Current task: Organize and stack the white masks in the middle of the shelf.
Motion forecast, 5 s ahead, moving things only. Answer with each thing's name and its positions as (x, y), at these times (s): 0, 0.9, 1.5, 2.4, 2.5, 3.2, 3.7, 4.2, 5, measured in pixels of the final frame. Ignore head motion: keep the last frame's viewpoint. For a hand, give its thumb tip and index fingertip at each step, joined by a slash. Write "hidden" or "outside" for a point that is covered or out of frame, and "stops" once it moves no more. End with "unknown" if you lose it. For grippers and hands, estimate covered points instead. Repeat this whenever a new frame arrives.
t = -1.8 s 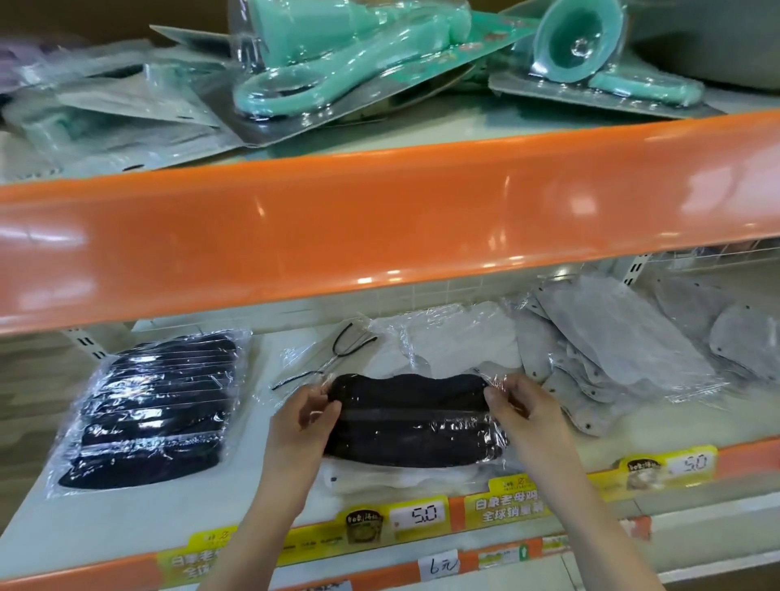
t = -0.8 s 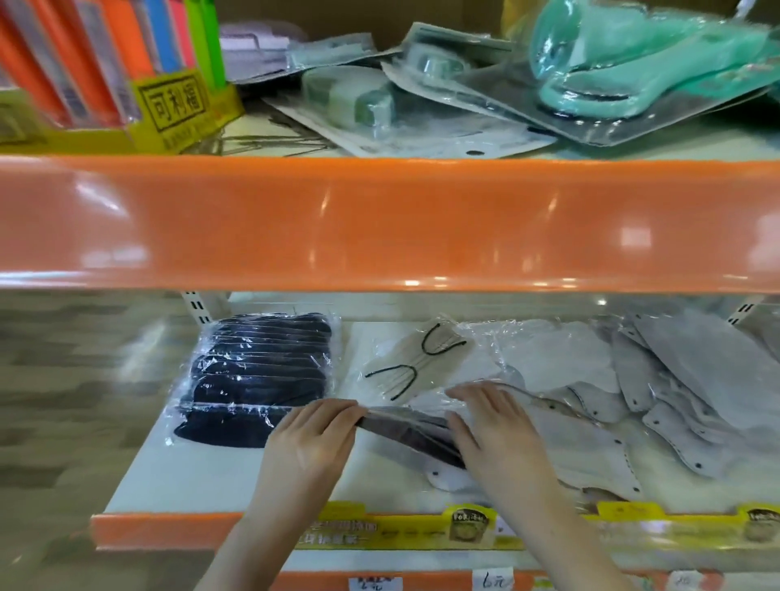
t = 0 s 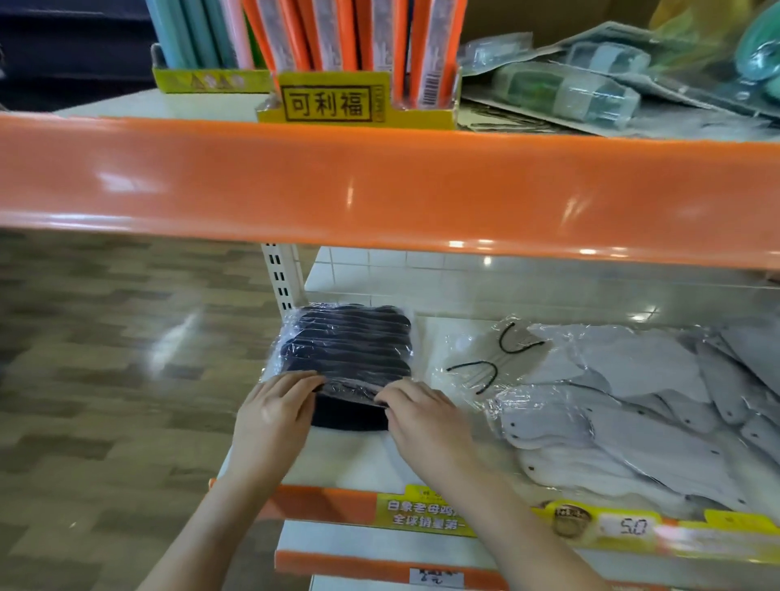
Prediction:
black mask in clear wrapper: (347, 391) (340, 407) stops
wrapped white mask with black ear loops: (555, 412) (555, 412) (555, 412) (555, 412) (555, 412) (566, 420) (572, 402) (564, 404) (551, 403)
left hand: (307, 388)/(317, 379) (335, 429)/(322, 417) (412, 411)/(410, 401) (567, 450)/(544, 431) (568, 448)/(545, 429) (548, 425)/(559, 414) (528, 370)/(546, 365) (503, 396)/(516, 381) (621, 429)/(594, 414)
right hand: (392, 427)/(379, 407) (364, 456)/(373, 431) (464, 413)/(451, 412) (589, 458)/(588, 427) (589, 459)/(588, 428) (605, 441)/(600, 435) (650, 398)/(639, 398) (644, 383)/(644, 377) (657, 468)/(655, 426)

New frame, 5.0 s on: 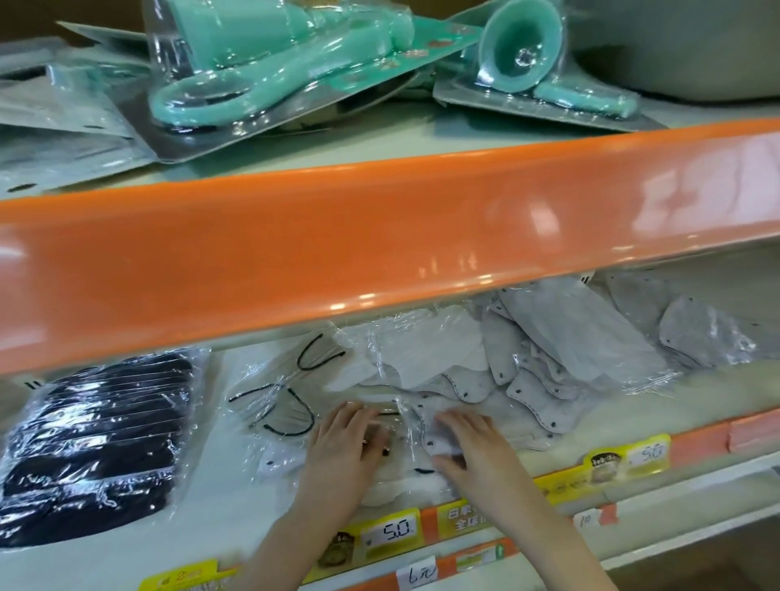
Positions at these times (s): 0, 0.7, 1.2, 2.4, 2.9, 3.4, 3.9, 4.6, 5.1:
black mask in clear wrapper: hidden (430, 403) (402, 409) (245, 447) (119, 451) (119, 504) (125, 485) (120, 477) (92, 492)
left hand: (384, 430)/(378, 414) (418, 411)/(420, 404) (318, 382)/(336, 393) (191, 466)/(195, 446) (3, 487)/(40, 466) (22, 534)/(34, 524) (28, 535)/(46, 518) (9, 540)/(57, 495) (94, 507)/(123, 490)
right hand: (431, 453)/(432, 410) (462, 404)/(446, 390) (476, 382)/(476, 388) (292, 443)/(267, 428) (154, 472)/(120, 446) (128, 559)/(127, 493) (136, 539)/(113, 493) (115, 529)/(112, 510) (122, 500)/(123, 484)

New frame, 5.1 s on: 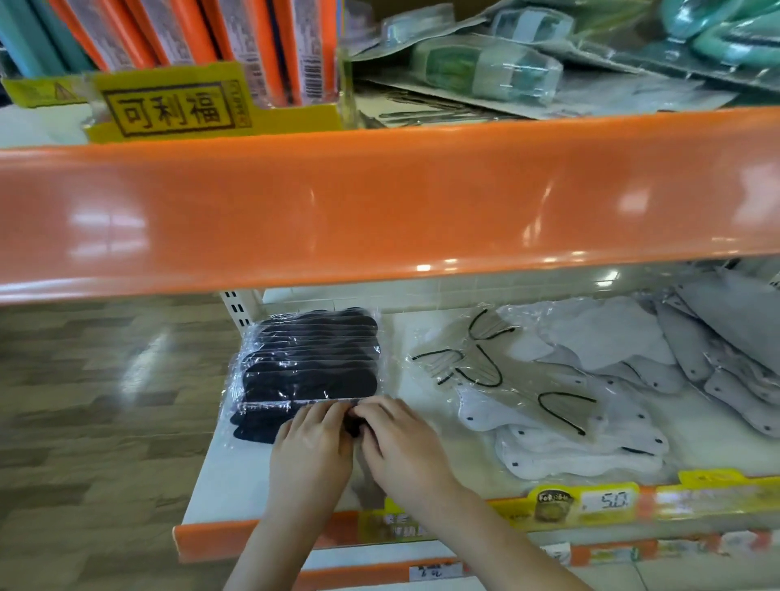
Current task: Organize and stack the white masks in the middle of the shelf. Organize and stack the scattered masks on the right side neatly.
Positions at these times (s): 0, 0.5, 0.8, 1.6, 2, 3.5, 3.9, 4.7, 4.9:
black mask in clear wrapper: hidden hidden hidden (551, 414) (563, 395) hidden hidden hidden hidden
left hand: (343, 429)/(349, 421) (484, 434)/(485, 423) (546, 461)/(532, 425) (500, 411)/(502, 406) (492, 407)/(503, 405) (680, 385)/(673, 359) (681, 380)/(669, 350) (657, 385)/(655, 360) (636, 392)/(650, 360)
right hand: (364, 427)/(352, 415) (523, 438)/(509, 417) (572, 449)/(551, 405) (615, 428)/(597, 405) (638, 389)/(633, 386) (694, 395)/(701, 357) (702, 382)/(711, 349) (764, 357)/(766, 369) (770, 359)/(767, 368)

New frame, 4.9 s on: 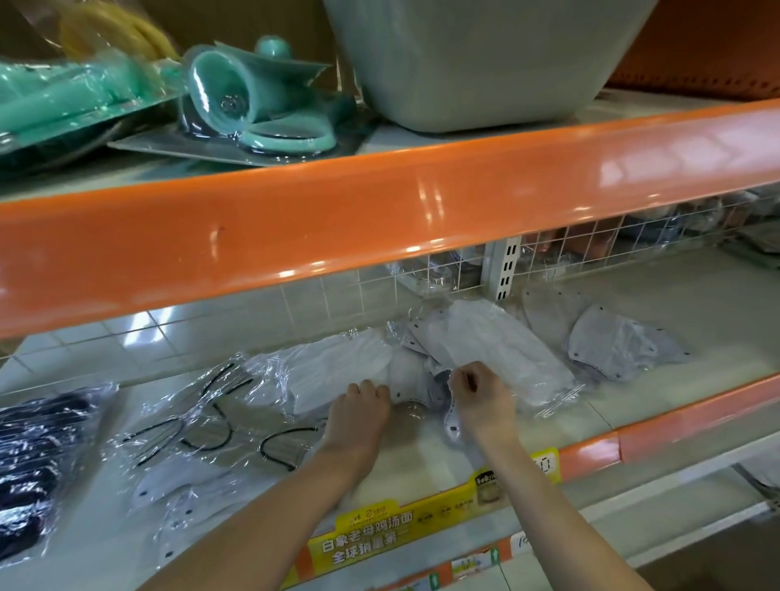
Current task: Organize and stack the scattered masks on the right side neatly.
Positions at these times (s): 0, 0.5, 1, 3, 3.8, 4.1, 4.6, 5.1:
black mask in clear wrapper: hidden hidden hidden hidden hidden hidden (172, 494) (145, 474)
light gray wrapped mask: hidden hidden (390, 372) (231, 424) (206, 411) stops
light gray wrapped mask: hidden hidden hidden (255, 372) (254, 403) stops
gray wrapped mask: hidden hidden hidden (361, 397) (378, 399) stops
left hand: (356, 427)/(374, 390) (359, 436)/(380, 382) (384, 367)/(384, 370) (222, 459)/(229, 431) (144, 476)/(153, 443) (122, 434)/(108, 392) (144, 531)/(153, 486) (71, 472)/(84, 474)
right hand: (456, 372)/(454, 382) (449, 368)/(447, 385) (425, 357)/(426, 366) (183, 407)/(170, 399) (159, 470)/(185, 411) (125, 503)/(184, 427) (188, 463)/(221, 465) (171, 500)/(174, 474)

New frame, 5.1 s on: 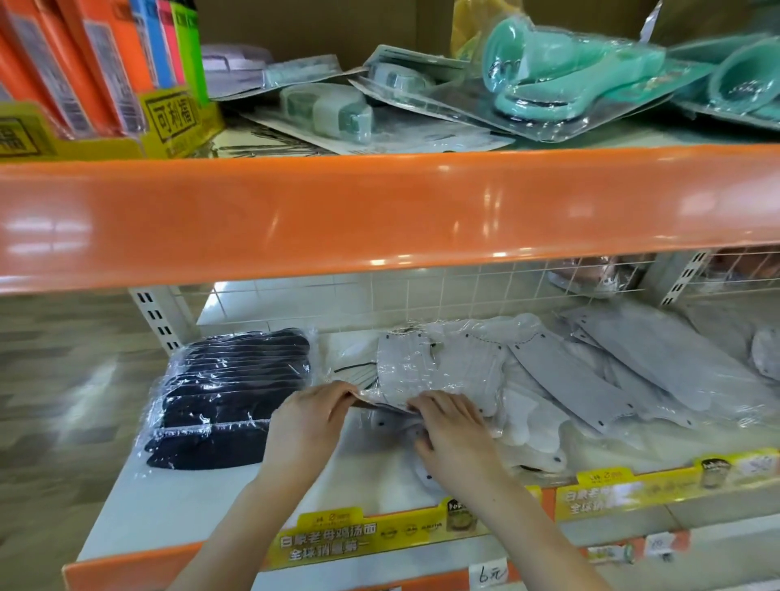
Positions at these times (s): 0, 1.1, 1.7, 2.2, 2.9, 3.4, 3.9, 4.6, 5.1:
black mask in clear wrapper: (384, 408) (280, 445) (234, 443) (224, 448) (212, 447) stops
black mask in clear wrapper: hidden hidden hidden hidden hidden hidden hidden (411, 426) (376, 387)
left hand: (351, 393)/(353, 397) (206, 449)/(209, 407) (248, 457)/(246, 468) (243, 477)/(239, 467) (280, 450)/(287, 438) (407, 456)/(419, 431) (412, 460)/(423, 439) (396, 431)/(407, 406) (341, 396)/(352, 393)
right hand: (421, 432)/(412, 412) (356, 417)/(342, 408) (318, 424)/(306, 405) (255, 474)/(251, 454) (299, 455)/(293, 427) (425, 475)/(434, 419) (431, 457)/(433, 437) (411, 425)/(405, 407) (427, 422)/(427, 414)

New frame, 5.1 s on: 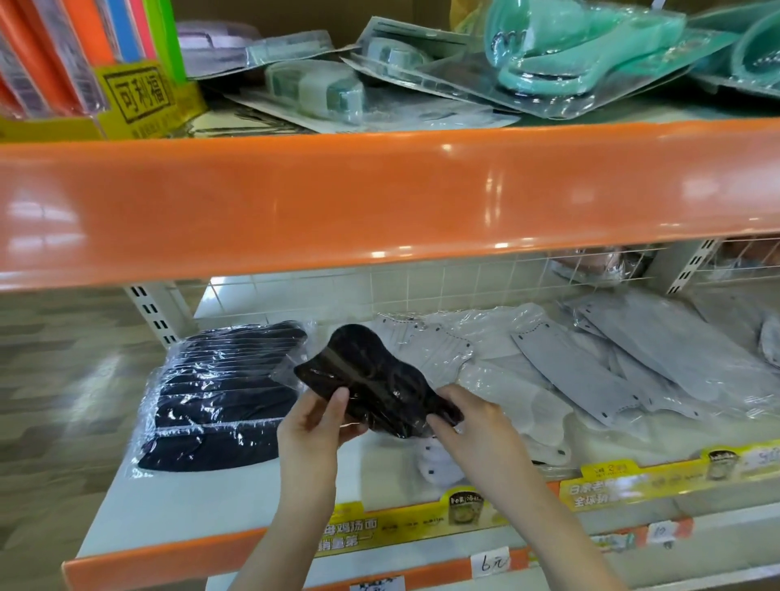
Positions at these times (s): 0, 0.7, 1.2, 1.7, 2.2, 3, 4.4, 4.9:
black mask in clear wrapper: (375, 381) (323, 403) (249, 439) (244, 443) (241, 440) (211, 453) stops
black mask in clear wrapper: hidden hidden hidden hidden hidden hidden (399, 427) (379, 410)
left hand: (340, 391)/(351, 388) (293, 457)/(292, 421) (189, 468)/(227, 434) (196, 493)/(213, 452) (179, 504)/(203, 445) (286, 440)/(296, 430) (391, 436)/(395, 418) (337, 401)/(354, 403)
right hand: (428, 416)/(429, 408) (393, 390)/(375, 386) (265, 430)/(262, 402) (276, 496)/(266, 449) (258, 471)/(260, 453) (316, 420)/(311, 406) (402, 422)/(399, 425) (401, 406)/(415, 401)

